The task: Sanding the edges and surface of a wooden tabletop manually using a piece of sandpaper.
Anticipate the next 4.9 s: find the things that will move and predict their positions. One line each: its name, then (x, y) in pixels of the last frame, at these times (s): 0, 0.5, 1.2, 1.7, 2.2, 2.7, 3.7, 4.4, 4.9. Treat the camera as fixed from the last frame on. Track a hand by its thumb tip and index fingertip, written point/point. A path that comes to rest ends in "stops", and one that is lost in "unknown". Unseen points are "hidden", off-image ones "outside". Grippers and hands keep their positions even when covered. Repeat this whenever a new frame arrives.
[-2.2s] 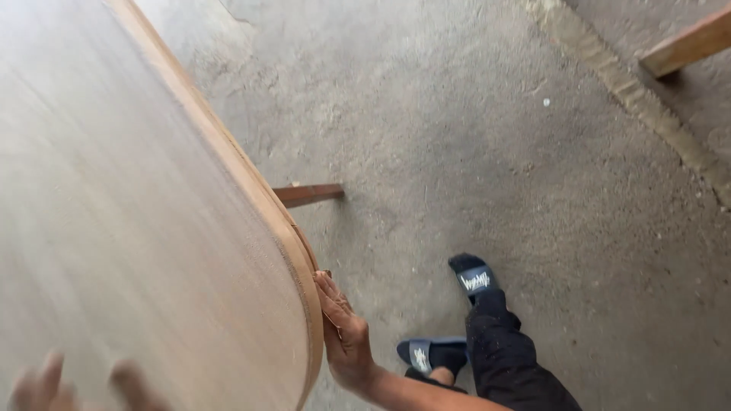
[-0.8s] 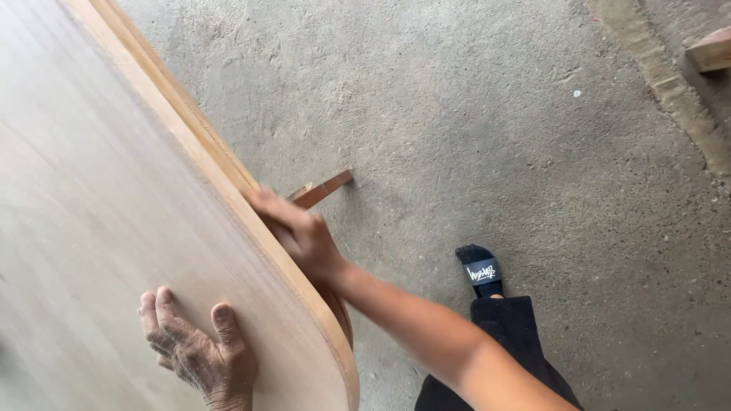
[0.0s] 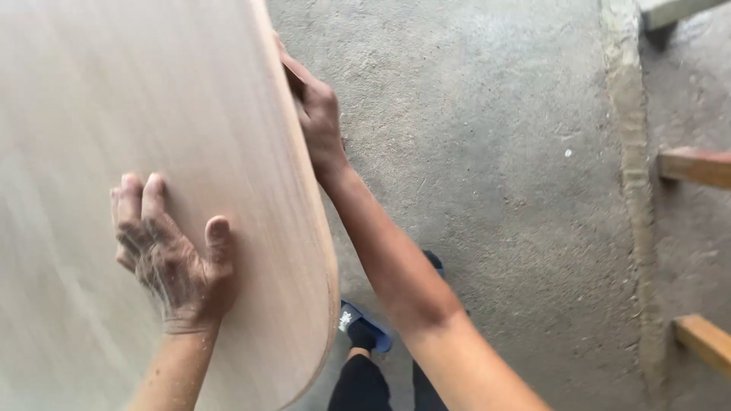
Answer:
folded brown sandpaper piece: (295, 85) (301, 96) (324, 190) (352, 281) (351, 268) (347, 255) (330, 210) (351, 299) (345, 320)
left hand: (220, 219)/(152, 183) (224, 217)/(158, 180) (233, 223)/(158, 182) (230, 219)/(156, 180) (229, 218)/(155, 179) (230, 222)/(154, 181) (238, 222)/(157, 180) (236, 220)/(154, 178) (229, 212)/(149, 176)
right hand: (276, 104)/(273, 66) (286, 111)/(289, 73) (331, 215)/(325, 189) (346, 282)/(346, 258) (359, 271)/(340, 241) (355, 257)/(341, 231) (333, 233)/(330, 209) (342, 303)/(345, 280) (333, 332)/(339, 305)

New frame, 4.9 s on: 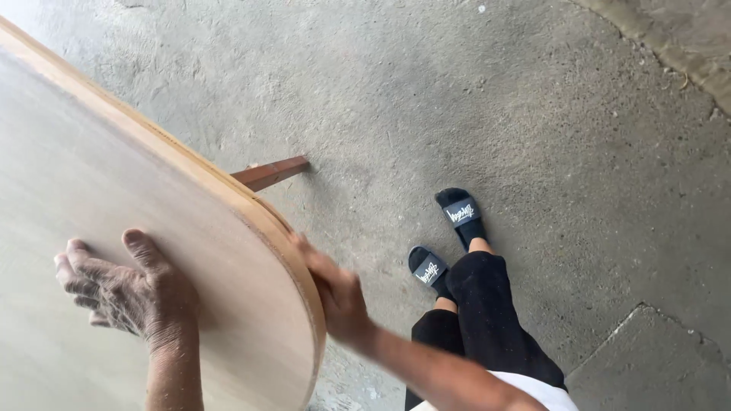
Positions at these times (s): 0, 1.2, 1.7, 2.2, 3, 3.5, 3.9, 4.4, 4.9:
folded brown sandpaper piece: (302, 251) (282, 205) (259, 197) (315, 242) (292, 204) (261, 176) (257, 176) (236, 164) (182, 130)
right hand: (297, 267)/(286, 243) (279, 209)/(273, 209) (251, 214)/(244, 209) (302, 237)/(306, 231) (272, 189)/(280, 198) (242, 168)/(250, 183) (232, 170)/(243, 186) (209, 159)/(224, 171) (161, 125)/(177, 138)

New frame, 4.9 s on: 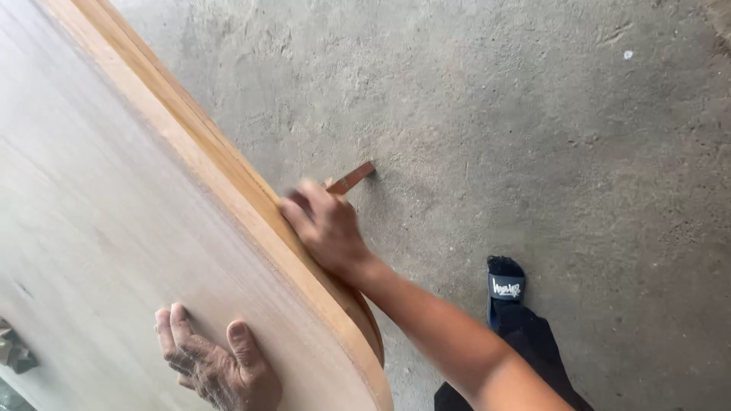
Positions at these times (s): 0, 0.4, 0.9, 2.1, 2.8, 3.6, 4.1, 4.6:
folded brown sandpaper piece: (298, 203) (322, 196) (296, 199) (336, 183) (312, 208) (283, 182) (293, 192) (286, 191)
right hand: (281, 201)/(290, 207) (320, 172)/(314, 186) (287, 202)/(295, 212) (316, 180)/(315, 187) (297, 211)/(301, 218) (271, 188)/(279, 195) stops

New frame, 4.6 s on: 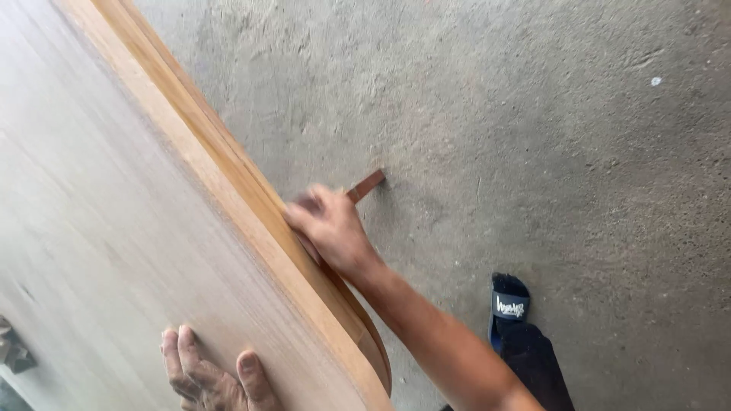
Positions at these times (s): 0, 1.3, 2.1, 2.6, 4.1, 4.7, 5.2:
folded brown sandpaper piece: (305, 210) (343, 260) (341, 255) (324, 230) outside (400, 329) (413, 379)
right hand: (287, 211)/(295, 216) (311, 240)/(312, 240) (315, 246)/(319, 245) (304, 233)/(313, 234) (406, 401)/(397, 400) (389, 346)/(388, 346) (398, 384)/(392, 374)

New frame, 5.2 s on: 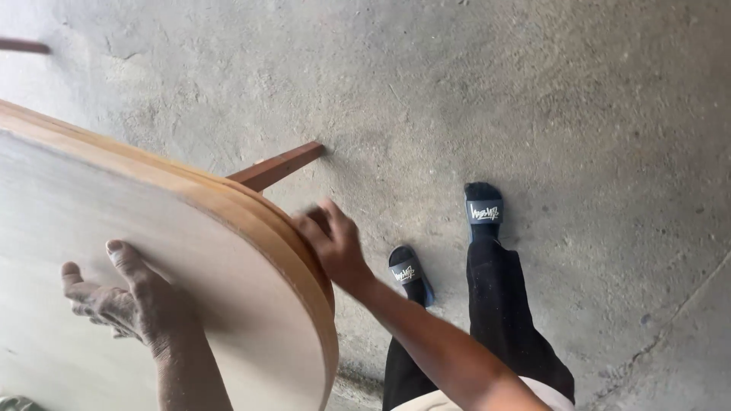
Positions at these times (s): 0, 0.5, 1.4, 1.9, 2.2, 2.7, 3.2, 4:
folded brown sandpaper piece: (315, 221) (344, 298) (340, 312) (337, 281) (341, 332) (338, 347) (332, 369) (318, 406)
left hand: (117, 249)/(69, 269) outside/(54, 407) unknown
right hand: (293, 227)/(298, 230) (330, 289)/(328, 291) (332, 297)/(330, 299) (334, 274)/(330, 275) (334, 331)/(328, 334) (324, 352)/(324, 349) (322, 377)/(318, 372) (315, 395)/(310, 391)

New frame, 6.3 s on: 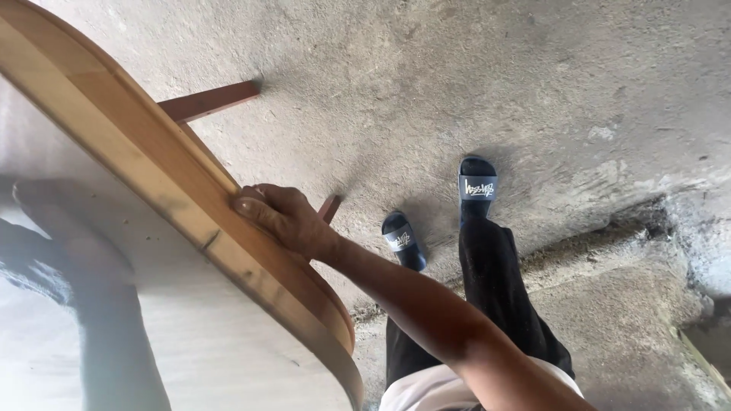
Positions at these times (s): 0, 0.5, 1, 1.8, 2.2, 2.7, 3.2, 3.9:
folded brown sandpaper piece: (248, 195) (282, 218) (338, 268) (348, 281) (361, 287) (362, 291) (369, 307) (360, 304)
right hand: (255, 215)/(245, 216) (286, 243)/(278, 248) (340, 294)/(322, 285) (349, 287)/(333, 286) (348, 290)/(340, 285) (356, 296)/(348, 289) (365, 317)/(354, 311) (360, 324)/(334, 313)

